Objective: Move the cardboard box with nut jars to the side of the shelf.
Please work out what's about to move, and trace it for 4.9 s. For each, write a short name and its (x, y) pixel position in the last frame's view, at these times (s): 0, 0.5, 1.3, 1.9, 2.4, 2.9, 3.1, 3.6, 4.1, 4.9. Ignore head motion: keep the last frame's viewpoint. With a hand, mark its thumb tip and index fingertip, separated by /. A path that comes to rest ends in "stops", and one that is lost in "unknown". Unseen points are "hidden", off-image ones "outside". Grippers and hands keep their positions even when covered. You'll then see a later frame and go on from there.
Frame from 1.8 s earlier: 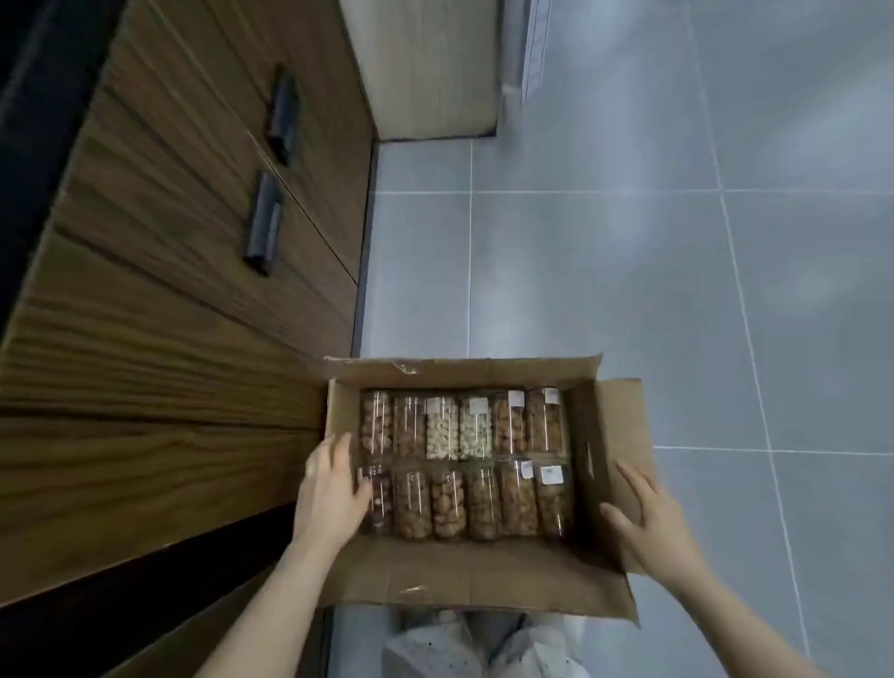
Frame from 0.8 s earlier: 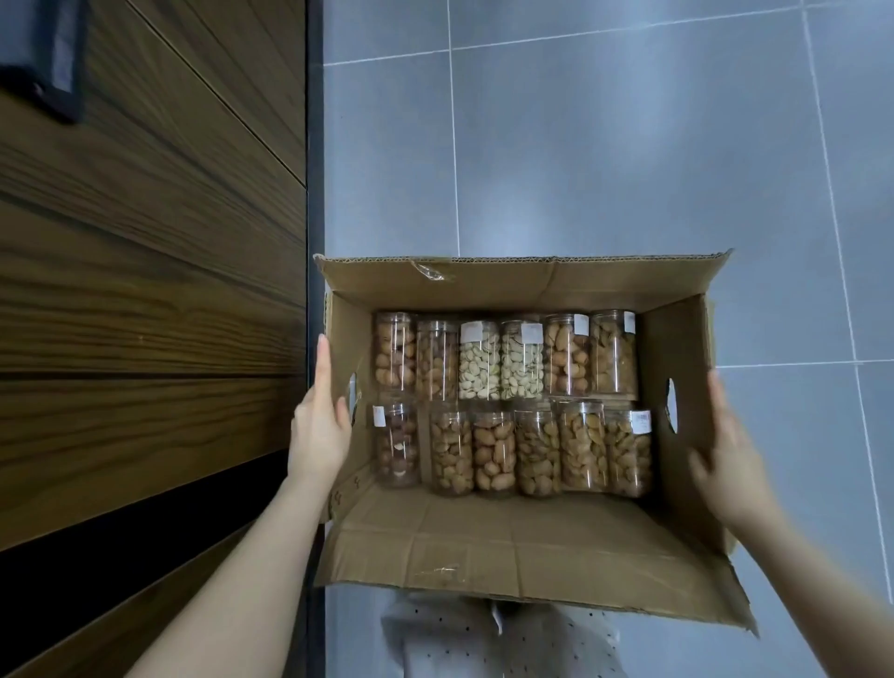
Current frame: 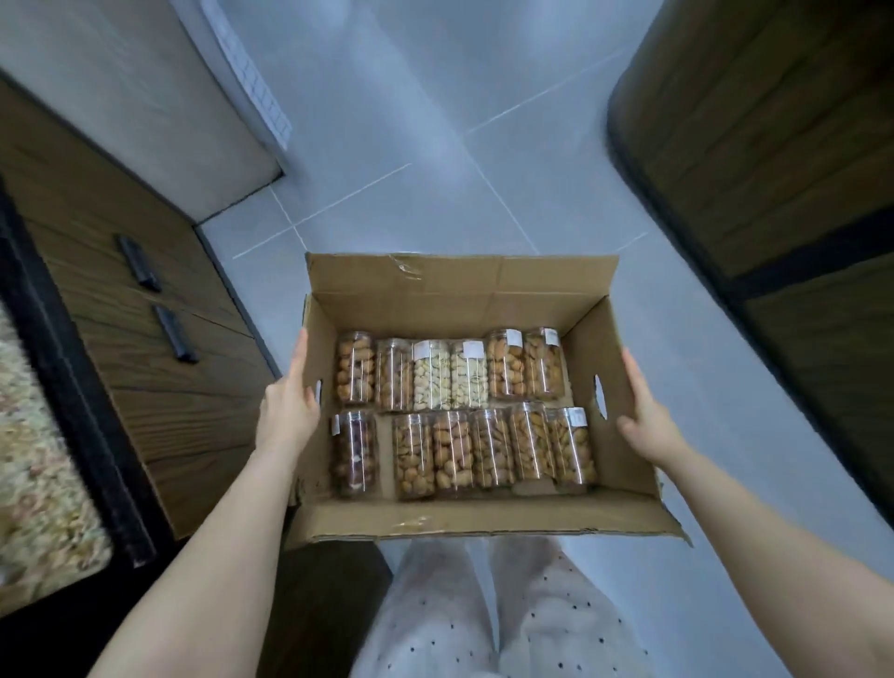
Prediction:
open cardboard box: (468, 405) (725, 567) outside outside outside outside outside hidden hidden outside
left hand: (311, 388)/(299, 325) (559, 392)/(627, 326) outside outside outside unknown
right hand: (627, 417)/(623, 347) outside outside outside unknown

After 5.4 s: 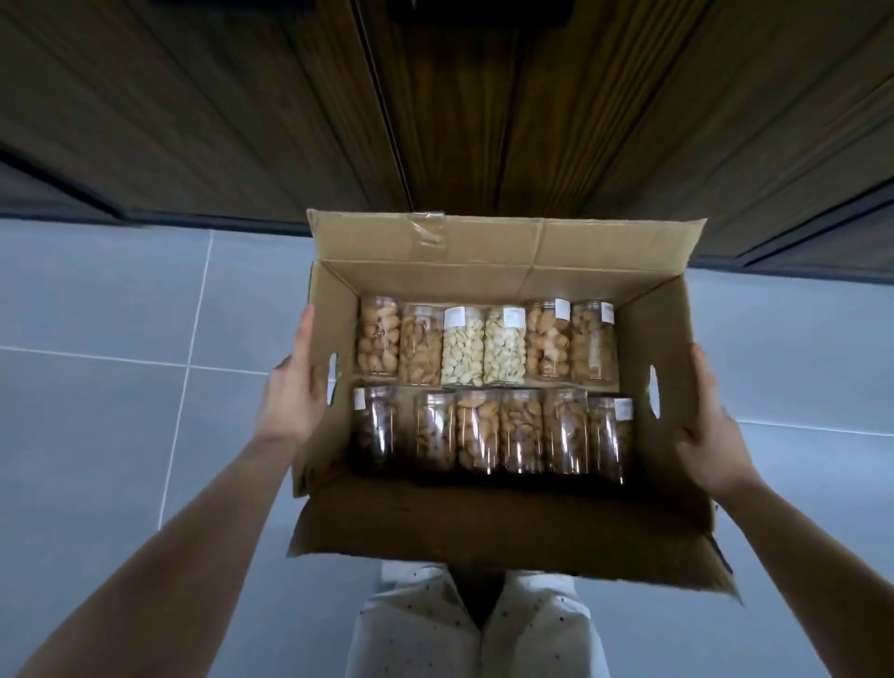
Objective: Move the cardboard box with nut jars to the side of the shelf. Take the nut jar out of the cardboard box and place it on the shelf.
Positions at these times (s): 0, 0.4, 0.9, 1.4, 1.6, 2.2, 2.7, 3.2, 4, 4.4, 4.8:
open cardboard box: (503, 403) (506, 416) (480, 413) (480, 413) (480, 413) (480, 413) (480, 413) (480, 413) (480, 413) (480, 413) hidden
clear jar of pistachios: (504, 345) (504, 345) (500, 335) (475, 355) (423, 383) (396, 361) (221, 351) hidden hidden hidden hidden
clear jar of pistachios: (462, 345) (462, 345) (462, 345) (462, 345) (462, 345) (470, 337) (524, 337) hidden hidden hidden hidden
left hand: (318, 369)/(303, 301) (344, 368)/(310, 301) (353, 368)/(321, 315) (402, 372)/(374, 342) (444, 368)/(434, 348) (419, 356)/(382, 352) (250, 320)/(185, 313) unknown
right hand: (684, 435)/(693, 344) (619, 414)/(630, 371) (476, 359)/(492, 309) (461, 386)/(490, 315) (424, 414)/(448, 341) (448, 354)/(491, 302) (466, 402)/(573, 206) unknown

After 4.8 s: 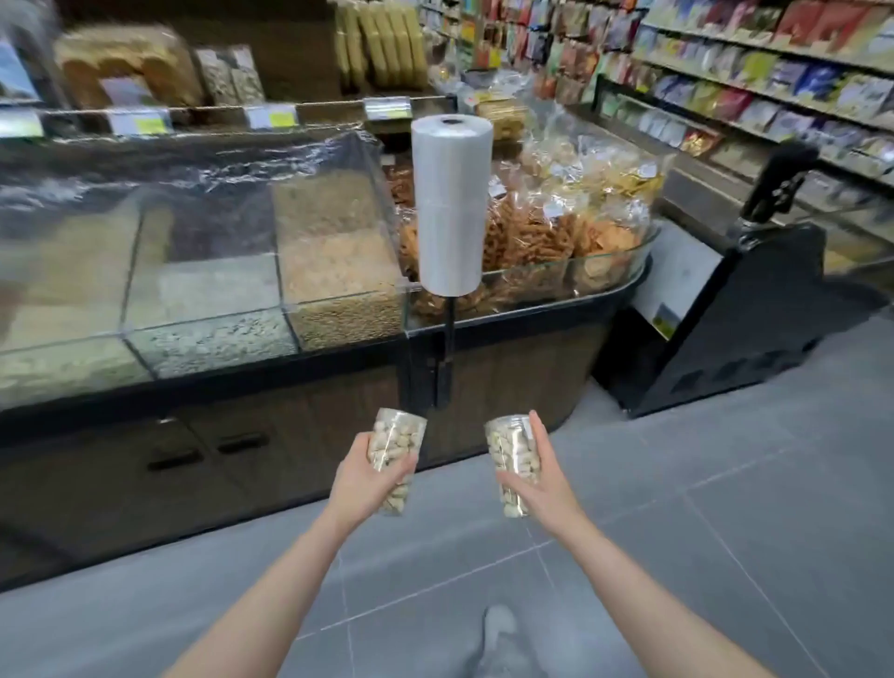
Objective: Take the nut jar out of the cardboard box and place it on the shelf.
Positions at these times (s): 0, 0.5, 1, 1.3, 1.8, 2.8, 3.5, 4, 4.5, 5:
clear jar of pistachios: (395, 457) (233, 380) (169, 243) (133, 182) (107, 62) (145, 59) (213, 42) (227, 62) (181, 43) hidden
clear jar of pistachios: (514, 461) (332, 361) (251, 236) (217, 184) (213, 87) hidden (217, 85) (217, 85) (217, 85) hidden
left hand: (416, 457)/(393, 448) (253, 370)/(233, 367) (190, 243)/(172, 235) (153, 185)/(139, 177) (125, 62)/(108, 54) (171, 76)/(147, 53) (158, 46)/(148, 38) (159, 47)/(144, 34) (233, 118)/(235, 107) (341, 305)/(354, 300)
right hand: (497, 475)/(523, 412) (319, 369)/(333, 308) (230, 238)/(251, 192) (193, 181)/(230, 145) (192, 86)/(210, 58) (149, 26)/(156, 20) (206, 36)/(211, 13) (215, 56)/(230, 32) (265, 119)/(273, 104) (364, 362)/(372, 359)

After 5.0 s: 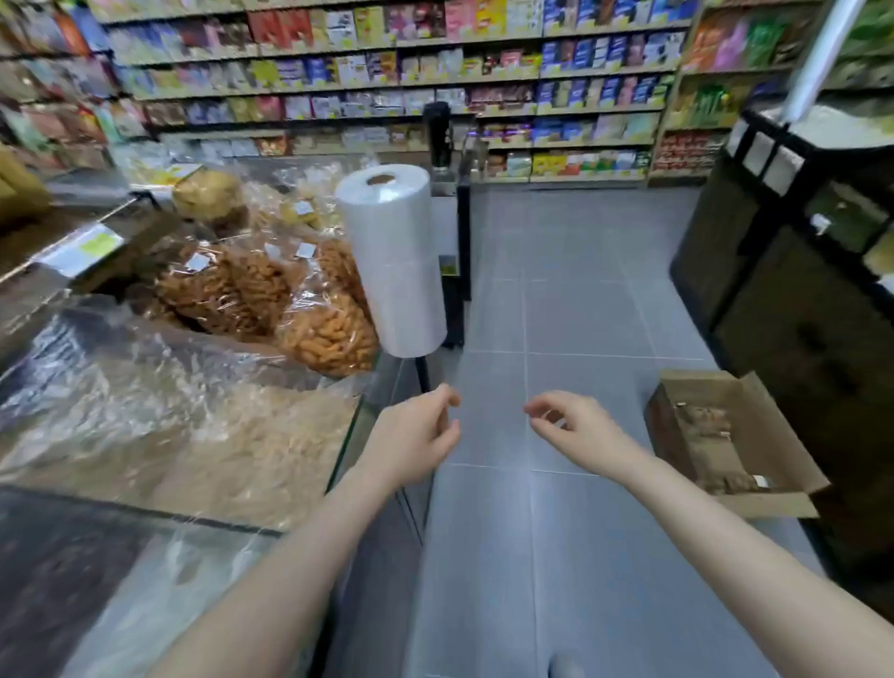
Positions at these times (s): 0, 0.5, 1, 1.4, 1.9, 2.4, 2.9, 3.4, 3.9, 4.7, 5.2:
clear jar of pecans: hidden (745, 484) (745, 484) (745, 484) (745, 484) (745, 484) (742, 478) (733, 427) (724, 426) (790, 338) (816, 317)
clear labelled jar of brown nuts: hidden hidden (753, 501) (753, 501) (753, 501) (753, 501) (753, 501) (753, 501) (753, 495) (806, 390) (791, 366)
left hand: (458, 416)/(454, 402) (718, 446)/(713, 433) (702, 363)/(695, 356) (674, 297)/(672, 295) (727, 285)/(727, 287) (748, 357)/(752, 361) (731, 430)/(736, 432) (738, 425)/(736, 427) (734, 426)/(733, 424) (801, 339)/(800, 335) (832, 308)/(838, 322)
right hand: (536, 424)/(528, 419) (790, 488)/(777, 481) (789, 408)/(784, 409) (764, 359)/(767, 361) (779, 366)/(780, 369) (754, 411)/(763, 420) (723, 467)/(754, 477) (716, 421)/(748, 426) (741, 480)/(774, 494) (794, 375)/(837, 389) (788, 341)/(832, 365)

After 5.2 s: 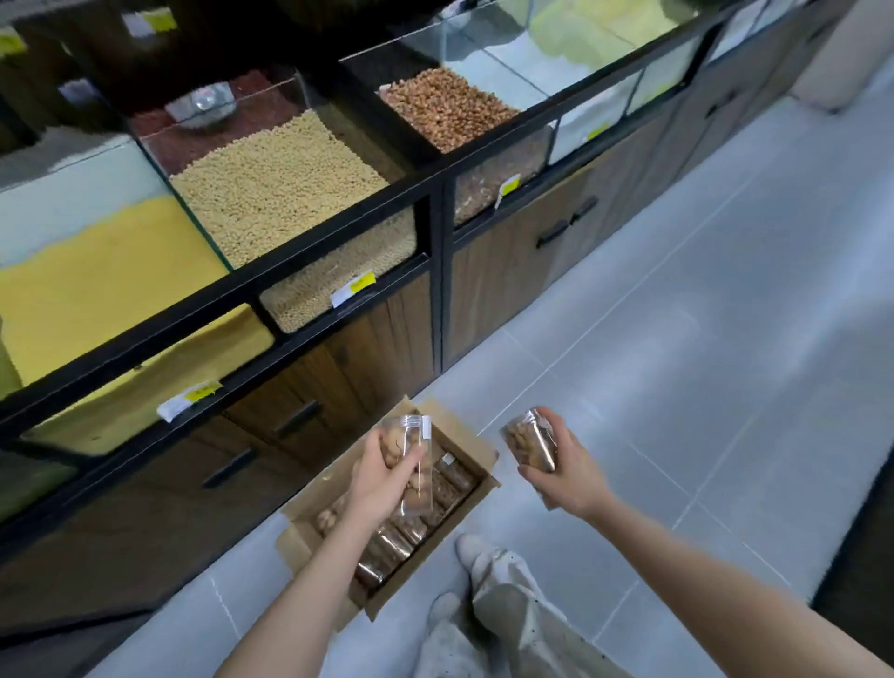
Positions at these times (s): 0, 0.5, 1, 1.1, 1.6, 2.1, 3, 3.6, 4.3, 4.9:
clear jar of pecans: (408, 459) (711, 398) outside outside outside outside hidden hidden hidden hidden
clear labelled jar of brown nuts: (535, 450) (847, 501) outside outside outside outside hidden hidden hidden hidden
left hand: (426, 443)/(398, 431) (752, 395)/(722, 388) outside outside outside outside unknown
right hand: (519, 469)/(532, 411) (844, 507)/(892, 466) outside outside outside outside unknown

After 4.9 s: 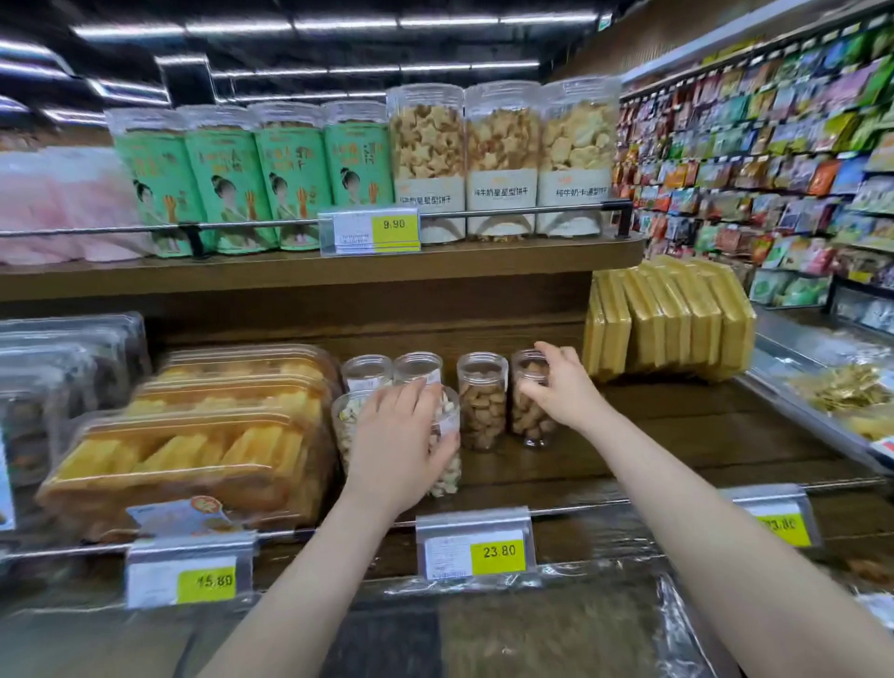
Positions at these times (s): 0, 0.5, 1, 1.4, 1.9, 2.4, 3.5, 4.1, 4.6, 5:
left hand: (450, 432)/(433, 401) (517, 411)/(499, 357) unknown
right hand: (518, 381)/(535, 342) (631, 413)/(641, 352) unknown

